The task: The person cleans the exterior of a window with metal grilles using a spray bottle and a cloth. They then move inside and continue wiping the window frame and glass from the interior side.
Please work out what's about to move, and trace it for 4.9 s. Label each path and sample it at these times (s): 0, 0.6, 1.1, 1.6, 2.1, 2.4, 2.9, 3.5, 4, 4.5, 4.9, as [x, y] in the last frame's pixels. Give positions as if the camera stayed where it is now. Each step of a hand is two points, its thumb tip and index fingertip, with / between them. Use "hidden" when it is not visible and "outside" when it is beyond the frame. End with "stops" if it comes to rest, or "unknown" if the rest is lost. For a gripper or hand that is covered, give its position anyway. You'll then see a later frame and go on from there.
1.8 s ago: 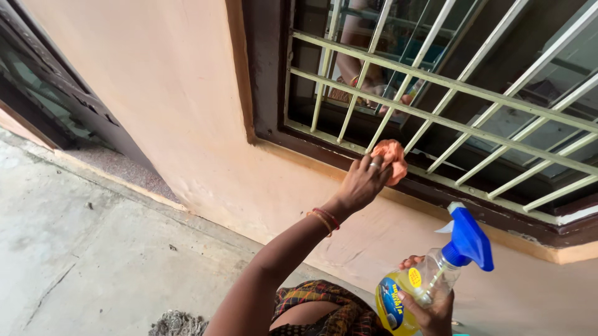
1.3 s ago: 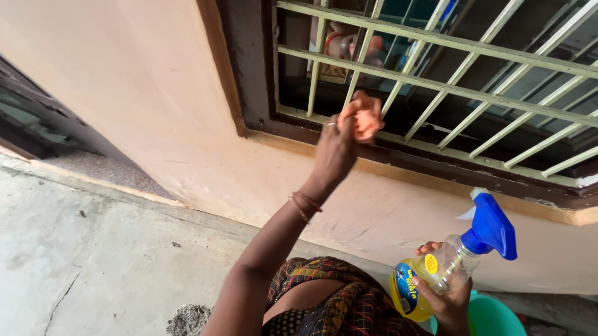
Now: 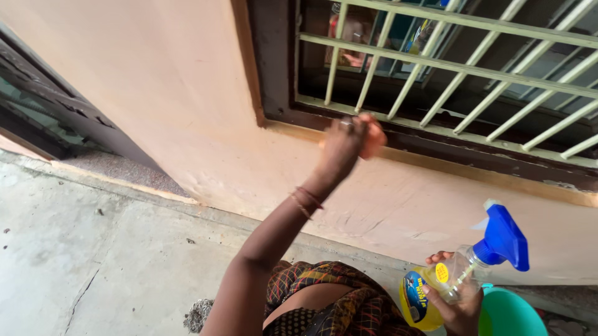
spray bottle with blue trigger and yellow liquid: [458, 273] [530, 262] [543, 279] [559, 288] [511, 258] [518, 261] [531, 266] [566, 302] [569, 316] outside outside
orange cloth: [368, 136] [381, 116] [382, 138] [343, 102] [347, 101] [355, 104] [362, 119] [455, 111] [444, 122] [469, 129] [478, 114]
left hand: [356, 137]/[363, 113] [377, 112]/[376, 102] [384, 139]/[387, 138] [337, 101]/[338, 85] [352, 100]/[346, 94] [358, 101]/[356, 80] [363, 102]/[373, 107] [460, 127]/[446, 92] [444, 130]/[437, 103] [482, 139]/[474, 131] [490, 122]/[487, 112]
right hand: [427, 288]/[445, 255] [481, 274]/[510, 241] [504, 294]/[525, 259] [515, 302]/[540, 268] [491, 254]/[507, 220] unknown

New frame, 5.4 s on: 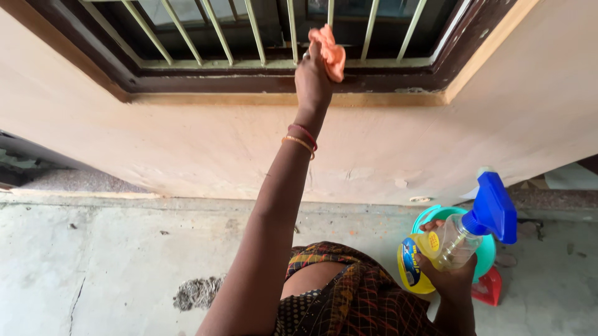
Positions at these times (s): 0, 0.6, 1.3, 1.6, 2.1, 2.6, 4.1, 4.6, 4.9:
spray bottle with blue trigger and yellow liquid: [452, 242] [453, 236] [460, 238] [456, 247] [459, 252] [474, 259] [472, 254] [464, 193] [457, 163]
orange cloth: [330, 52] [342, 62] [362, 43] [368, 72] [384, 50] [394, 54] [438, 57] [422, 85] [393, 82]
left hand: [327, 59]/[319, 38] [353, 71]/[345, 61] [377, 51]/[361, 46] [358, 79]/[357, 60] [393, 60]/[373, 36] [393, 65]/[384, 38] [425, 64]/[428, 32] [413, 88]/[422, 66] [375, 88]/[378, 66]
right hand: [416, 256]/[439, 223] [420, 251]/[440, 217] [424, 255]/[446, 222] [421, 261]/[442, 228] [424, 265]/[446, 233] [439, 270]/[464, 243] [434, 269]/[458, 239] [433, 219]/[449, 178] [424, 190]/[438, 151]

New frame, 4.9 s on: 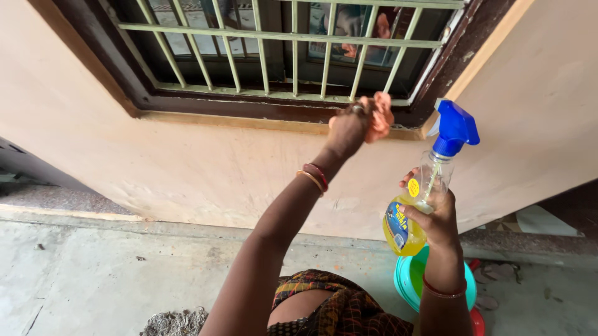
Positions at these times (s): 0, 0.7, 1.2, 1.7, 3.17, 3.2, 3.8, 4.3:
spray bottle with blue trigger and yellow liquid: [429, 184] [421, 159] [414, 176] [439, 211] outside outside outside outside
orange cloth: [376, 117] [353, 103] [345, 128] [309, 109] [361, 270] [360, 274] outside [485, 302]
left hand: [360, 121]/[363, 102] [345, 106]/[344, 90] [332, 129]/[335, 111] [304, 114]/[299, 92] [369, 278]/[362, 264] [368, 285]/[360, 271] [363, 334]/[361, 335] [495, 305]/[480, 298]
right hand: [401, 208]/[413, 173] [399, 181]/[408, 147] [394, 199]/[402, 162] [410, 230]/[425, 197] outside outside outside outside

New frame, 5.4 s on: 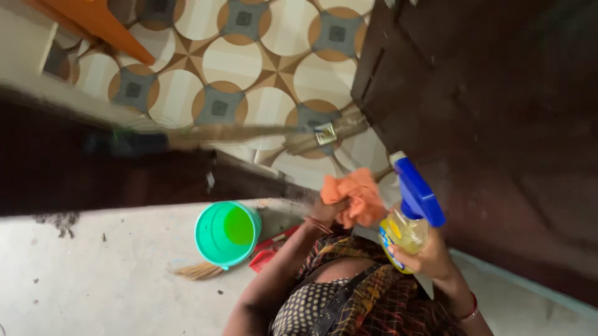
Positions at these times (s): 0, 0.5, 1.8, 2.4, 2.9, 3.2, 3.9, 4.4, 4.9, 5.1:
spray bottle with blue trigger and yellow liquid: [408, 221] [396, 72] outside outside outside outside outside outside outside outside
orange cloth: [354, 198] [359, 83] outside outside outside outside outside outside outside outside
left hand: [353, 205]/[355, 190] [370, 91]/[364, 71] outside outside outside outside outside outside outside outside
right hand: [393, 249]/[400, 209] [391, 103]/[383, 64] outside outside outside outside outside outside outside outside

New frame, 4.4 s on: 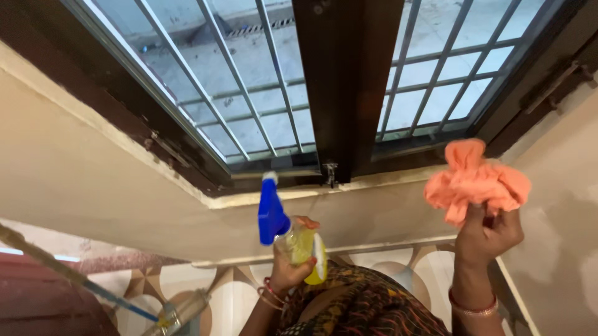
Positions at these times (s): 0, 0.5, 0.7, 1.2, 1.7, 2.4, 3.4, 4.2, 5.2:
spray bottle with blue trigger and yellow liquid: [292, 235] [272, 266] [268, 266] [235, 249] [255, 231] [326, 223] [360, 225] [359, 222] [393, 226]
orange cloth: [475, 183] [407, 154] [381, 170] [448, 167] [407, 147] [464, 127] [394, 146] [464, 136] [393, 145]
left hand: [312, 258]/[309, 225] [307, 274]/[281, 247] [298, 274]/[280, 255] [256, 264]/[246, 237] [277, 243]/[260, 216] [347, 249]/[339, 224] [386, 243]/[372, 218] [376, 251]/[368, 222] [413, 253]/[401, 222]
right hand: [478, 192]/[487, 185] [413, 162]/[421, 147] [387, 182]/[395, 168] [466, 176]/[458, 171] [378, 160]/[385, 153] [414, 100]/[423, 87] [394, 153]/[400, 140] [448, 134]/[453, 127] [392, 142]/[393, 136]

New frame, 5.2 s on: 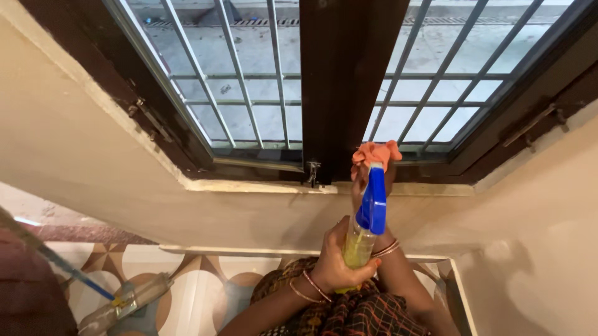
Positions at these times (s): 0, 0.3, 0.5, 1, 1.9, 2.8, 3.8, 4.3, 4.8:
spray bottle with blue trigger and yellow liquid: [362, 233] [376, 230] [372, 231] [372, 231] [377, 233] [373, 232] [371, 236] [364, 232] [352, 220]
orange cloth: [376, 155] [454, 152] [389, 150] [467, 131] [375, 157] [367, 163] [415, 160] [366, 157] [407, 153]
left hand: [376, 261]/[370, 231] [393, 262]/[387, 231] [389, 258]/[382, 229] [389, 258]/[380, 228] [394, 262]/[385, 233] [390, 262]/[381, 234] [387, 262]/[380, 233] [379, 259]/[370, 231] [368, 243]/[360, 216]
right hand: [375, 153]/[377, 147] [441, 155]/[440, 148] [381, 149]/[389, 137] [452, 130]/[470, 108] [382, 163]/[382, 152] [364, 175]/[365, 160] [405, 172]/[408, 161] [356, 174]/[357, 164] [397, 159]/[411, 141]

